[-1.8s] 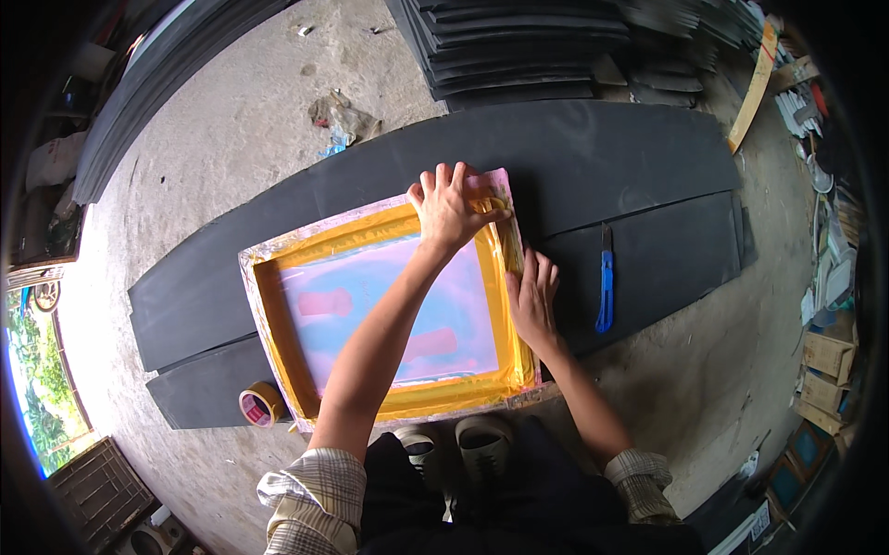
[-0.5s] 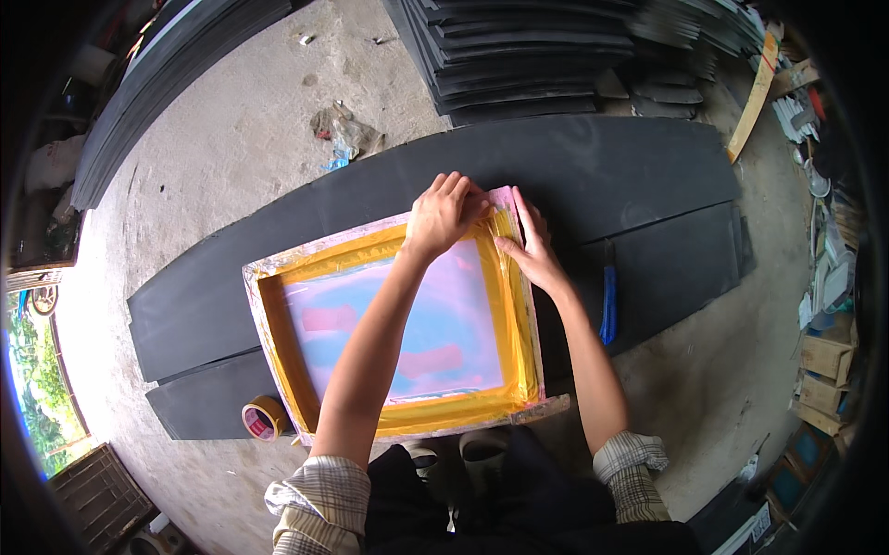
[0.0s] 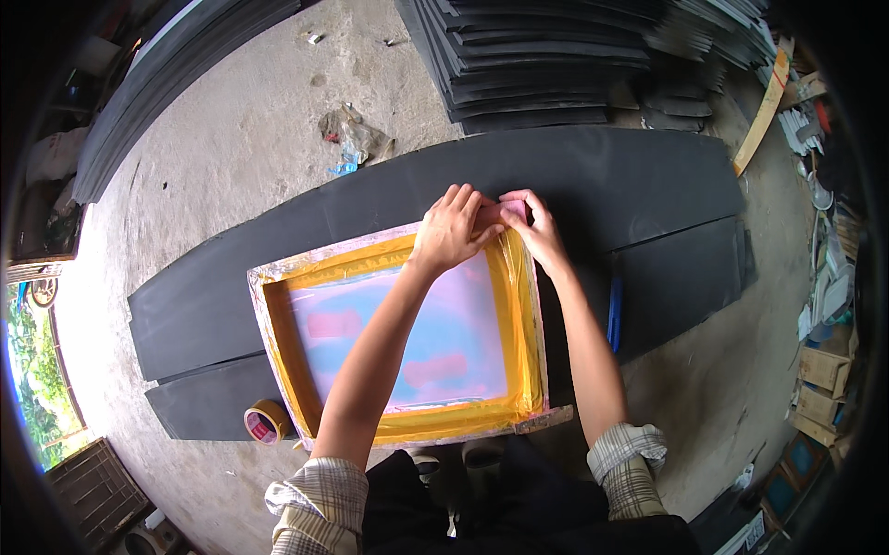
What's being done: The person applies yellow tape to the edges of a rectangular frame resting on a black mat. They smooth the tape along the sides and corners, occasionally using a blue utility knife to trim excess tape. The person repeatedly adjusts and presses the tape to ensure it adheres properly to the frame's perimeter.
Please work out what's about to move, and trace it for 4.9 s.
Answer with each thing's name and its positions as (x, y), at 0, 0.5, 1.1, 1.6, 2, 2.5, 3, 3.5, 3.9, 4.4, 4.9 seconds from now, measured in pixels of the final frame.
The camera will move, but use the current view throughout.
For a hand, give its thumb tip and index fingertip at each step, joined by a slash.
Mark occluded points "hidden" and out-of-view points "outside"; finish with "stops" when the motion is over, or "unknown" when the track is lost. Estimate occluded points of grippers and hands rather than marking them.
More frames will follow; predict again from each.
left hand: (493, 221)/(477, 206) (497, 216)/(481, 208) (476, 230)/(461, 209) (436, 227)/(418, 220) (439, 227)/(410, 224) (314, 276)/(271, 251) (344, 305)/(297, 277) (301, 284)/(269, 268) (269, 278)/(259, 262) (285, 266)/(273, 263) (292, 268)/(274, 260)
right hand: (497, 218)/(503, 197) (496, 226)/(507, 202) (483, 221)/(506, 197) (475, 218)/(503, 192) (474, 226)/(494, 192) (506, 203)/(506, 184) (439, 238)/(424, 201) (425, 240)/(421, 200) (323, 264)/(323, 230) (298, 272)/(308, 249) (296, 268)/(307, 250)

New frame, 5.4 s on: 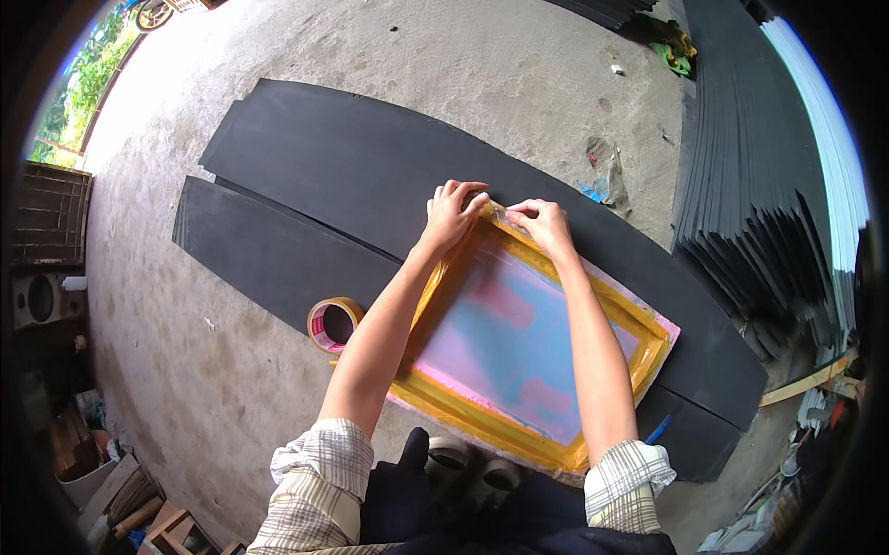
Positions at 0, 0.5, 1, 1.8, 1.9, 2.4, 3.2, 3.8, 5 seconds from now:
left hand: (494, 206)/(482, 187) (497, 219)/(482, 191) (544, 254)/(540, 226) (556, 245)/(552, 226) (569, 259)/(566, 233) (644, 320)/(645, 298) (632, 355)/(623, 344) (619, 360)/(609, 340) (423, 337)/(423, 299)
right hand: (504, 218)/(510, 212) (522, 239)/(544, 219) (577, 276)/(590, 264) (656, 331)/(677, 322) (658, 334)/(677, 324) (644, 337)/(670, 312) (611, 380)/(628, 366) (607, 372)/(622, 359) (601, 403)/(639, 390)

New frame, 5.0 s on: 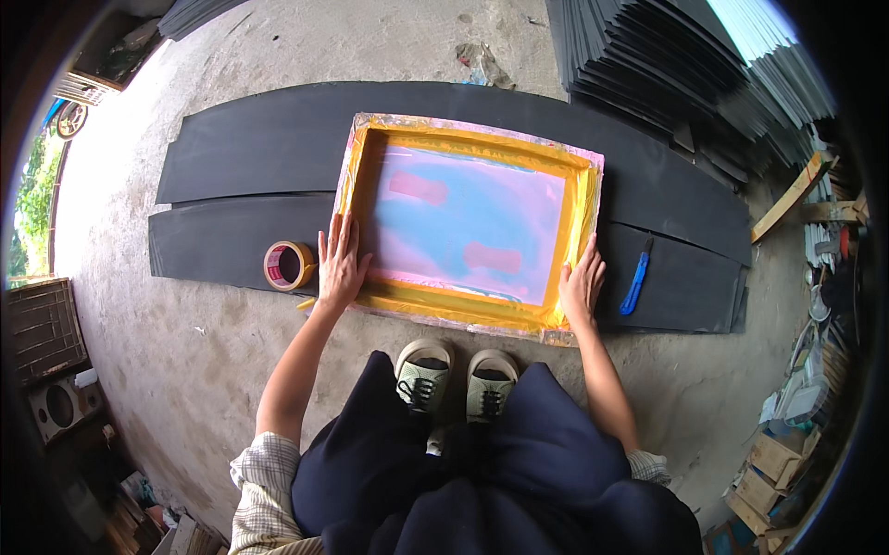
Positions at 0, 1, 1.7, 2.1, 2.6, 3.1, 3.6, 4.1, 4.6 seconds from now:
right hand: (568, 265)/(597, 234) (528, 190)/(561, 164) (551, 304)/(549, 274) (569, 304)/(585, 280) (575, 301)/(588, 281) (573, 258)/(601, 236) (575, 253)/(602, 234) stops

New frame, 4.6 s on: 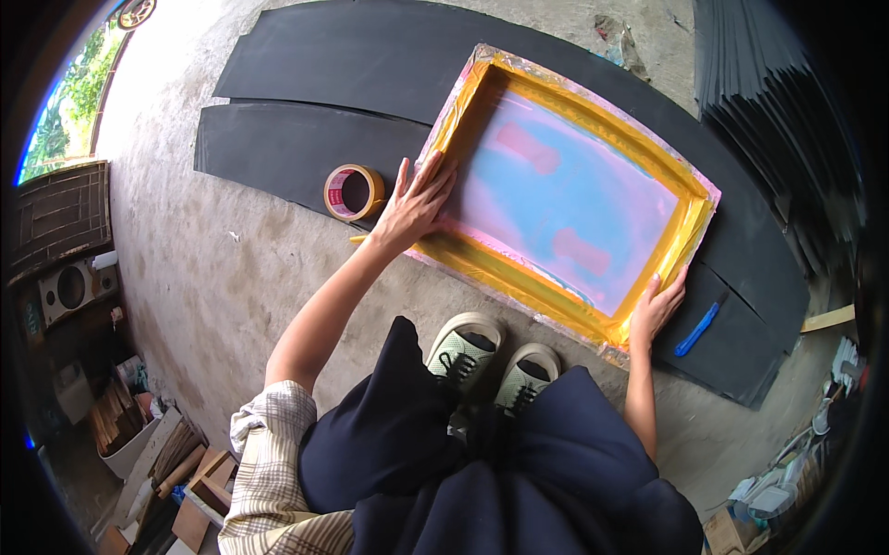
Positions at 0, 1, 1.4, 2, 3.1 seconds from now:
rectangular screen-printing frame with yellow tape and pink-blue mesh: (563, 198) (563, 198) (563, 198) (560, 203) (669, 50)
left hand: (445, 228)/(453, 174) (495, 257)/(487, 167) (545, 290)/(563, 203) (526, 235)/(541, 188) (374, 42)/(353, 29)
right hand: (657, 274)/(686, 265) (654, 271)/(684, 264) (652, 274)/(684, 267) (643, 278)/(679, 272) (840, 257)/(853, 257)

